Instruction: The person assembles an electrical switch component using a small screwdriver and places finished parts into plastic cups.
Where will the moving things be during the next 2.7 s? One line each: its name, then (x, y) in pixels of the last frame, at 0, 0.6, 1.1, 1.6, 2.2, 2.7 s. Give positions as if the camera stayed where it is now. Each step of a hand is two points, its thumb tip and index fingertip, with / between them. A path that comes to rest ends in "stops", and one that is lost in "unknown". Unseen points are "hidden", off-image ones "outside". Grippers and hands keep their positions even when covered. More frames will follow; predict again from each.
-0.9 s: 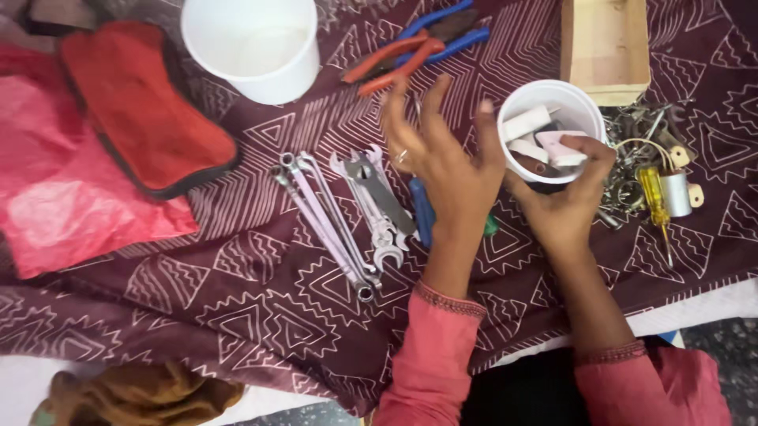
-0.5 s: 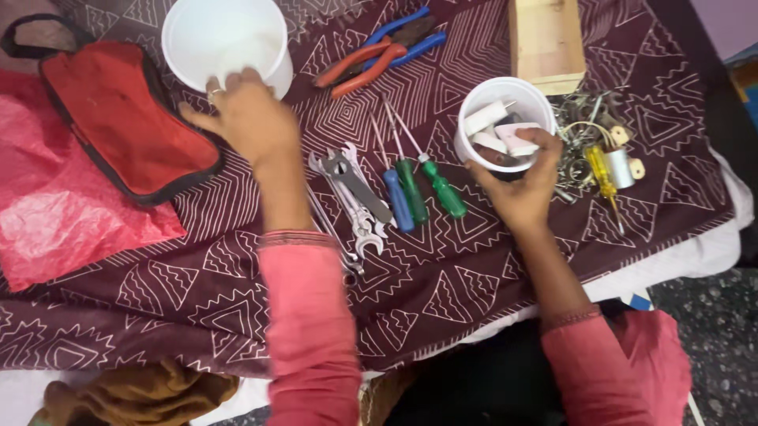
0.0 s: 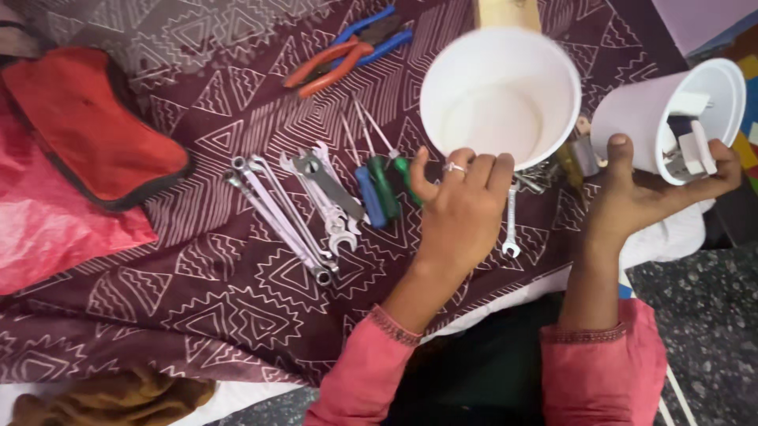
empty wide white plastic cup: (500, 99) (480, 100) stops
white plastic cup with switch parts: (672, 123) (619, 125) (582, 126) (578, 123) (596, 125) (749, 154)
blue-handled screwdriver: (366, 183) (366, 183) (366, 183) (364, 164) (380, 164) (388, 173)
dark green-handled screwdriver: (379, 174) (379, 174) (379, 174) (379, 174) (391, 156) (400, 163)
left hand: (488, 176)/(502, 157) (438, 169)/(390, 138) (369, 179)/(352, 162) (359, 177)/(354, 171) (370, 179)/(367, 169) (546, 196)/(549, 174)
right hand: (610, 150)/(698, 147) (565, 163)/(655, 155) (537, 169)/(628, 152) (529, 165)/(629, 149) (547, 173)/(676, 173) (712, 154)/outside

